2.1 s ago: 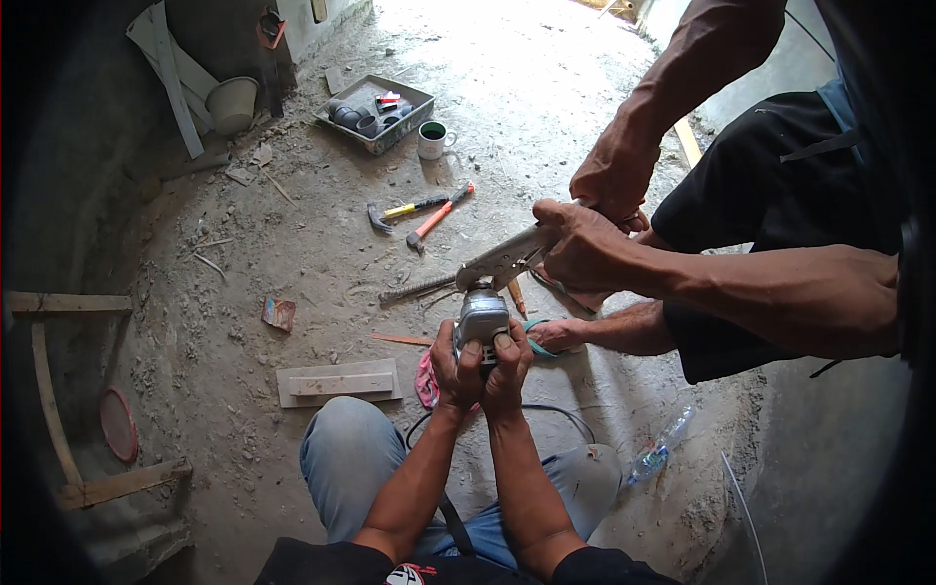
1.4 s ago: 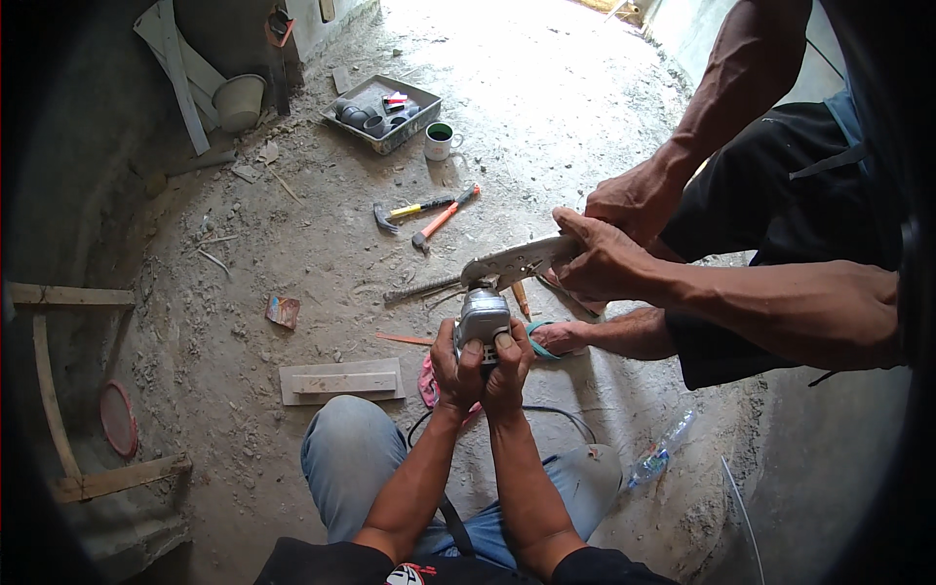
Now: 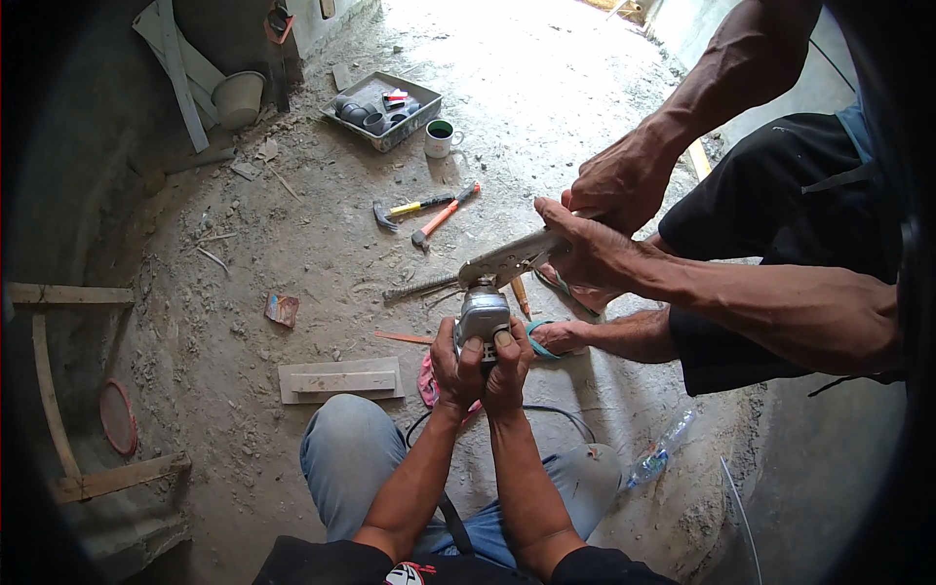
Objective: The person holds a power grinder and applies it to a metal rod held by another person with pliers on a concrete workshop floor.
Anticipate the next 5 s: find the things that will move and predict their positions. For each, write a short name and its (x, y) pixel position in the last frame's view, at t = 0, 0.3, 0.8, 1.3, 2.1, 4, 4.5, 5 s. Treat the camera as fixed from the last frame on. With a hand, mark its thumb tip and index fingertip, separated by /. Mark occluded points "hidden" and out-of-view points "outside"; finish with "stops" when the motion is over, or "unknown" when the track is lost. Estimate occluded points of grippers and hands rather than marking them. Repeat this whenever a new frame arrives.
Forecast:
angle grinder with silver head: (483, 322) (481, 321) (484, 320) (482, 320) (482, 322) (476, 323) (471, 323) (461, 322)
left hand: (473, 340)/(474, 328) (472, 339)/(474, 328) (476, 337)/(471, 334) (475, 337)/(468, 338) (471, 341)/(476, 326) (467, 340)/(471, 323) (465, 337)/(475, 317) (444, 335)/(463, 320)
right hand: (501, 335)/(489, 312) (501, 335)/(489, 312) (502, 334)/(491, 312) (501, 334)/(491, 312) (499, 336)/(490, 314) (500, 335)/(494, 312) (486, 335)/(484, 314) (479, 336)/(480, 317)

